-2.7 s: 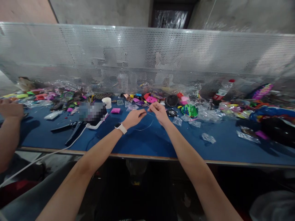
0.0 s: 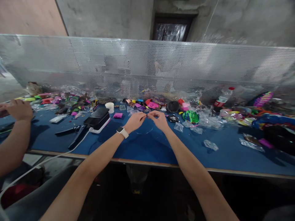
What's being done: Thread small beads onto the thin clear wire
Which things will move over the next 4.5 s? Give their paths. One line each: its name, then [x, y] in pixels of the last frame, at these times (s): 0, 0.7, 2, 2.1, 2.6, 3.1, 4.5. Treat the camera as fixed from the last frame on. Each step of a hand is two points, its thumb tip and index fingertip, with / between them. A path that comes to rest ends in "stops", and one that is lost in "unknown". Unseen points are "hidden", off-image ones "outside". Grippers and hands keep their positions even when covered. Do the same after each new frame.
right hand: [147, 115]/[147, 116] [147, 115]/[148, 115] [149, 121]/[145, 120] [150, 121]/[146, 121] [146, 121]/[147, 121] [149, 115]/[149, 120] [148, 115]/[150, 122]

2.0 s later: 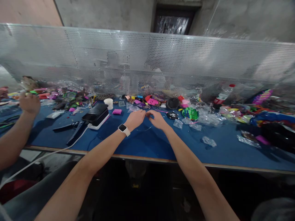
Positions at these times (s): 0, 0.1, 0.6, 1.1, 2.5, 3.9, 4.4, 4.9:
right hand: [149, 117]/[145, 116] [150, 117]/[146, 117] [146, 117]/[147, 117] [149, 111]/[149, 116] [148, 112]/[150, 118] [148, 113]/[141, 110] [150, 115]/[143, 105] [145, 117]/[142, 109]

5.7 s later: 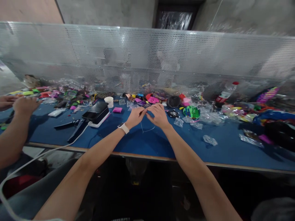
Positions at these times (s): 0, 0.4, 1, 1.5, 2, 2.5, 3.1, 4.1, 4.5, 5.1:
thin clear beading wire: [147, 131] [148, 131] [149, 131] [155, 130] [154, 132] [155, 129] [156, 123] [151, 127] [152, 127] [154, 126]
left hand: [147, 109]/[144, 115] [149, 110]/[146, 115] [148, 110]/[146, 115] [149, 112]/[146, 118] [149, 114]/[147, 118] [148, 112]/[149, 116] [148, 115]/[150, 117] [145, 113]/[145, 114] [147, 112]/[146, 113] [147, 114]/[148, 115]
right hand: [146, 113]/[145, 111] [148, 113]/[148, 112] [148, 111]/[149, 112] [150, 113]/[149, 115] [149, 113]/[150, 116] [149, 113]/[149, 114] [150, 112]/[150, 116] [148, 112]/[148, 113] [149, 115]/[147, 111] [150, 107]/[151, 115]

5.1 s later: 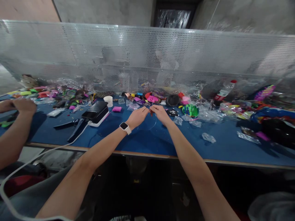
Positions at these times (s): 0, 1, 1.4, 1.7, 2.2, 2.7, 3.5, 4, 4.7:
right hand: [149, 106]/[150, 114] [147, 109]/[145, 109] [149, 114]/[146, 111] [146, 115]/[146, 111] [149, 109]/[151, 116] [147, 111]/[147, 112] [148, 112]/[147, 112] [147, 116]/[148, 114] [148, 110]/[149, 109]

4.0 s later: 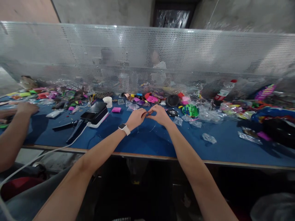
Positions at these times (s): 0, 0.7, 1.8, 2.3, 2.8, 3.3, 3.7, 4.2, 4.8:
right hand: [146, 116]/[148, 115] [147, 110]/[148, 110] [149, 114]/[145, 111] [145, 112]/[148, 115] [147, 110]/[148, 110] [146, 112]/[146, 113] [148, 118]/[147, 112] [145, 112]/[148, 117] [147, 109]/[147, 112]

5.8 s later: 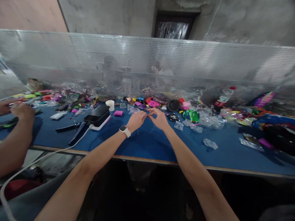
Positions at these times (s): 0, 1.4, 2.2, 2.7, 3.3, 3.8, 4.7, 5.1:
thin clear beading wire: [151, 131] [153, 132] [150, 132] [152, 134] [152, 132] [147, 136] stops
right hand: [149, 116]/[147, 110] [149, 115]/[147, 114] [150, 120]/[145, 111] [149, 115]/[151, 119] [149, 116]/[148, 115] [147, 116]/[144, 115] [147, 116]/[145, 115] [148, 115]/[148, 118]

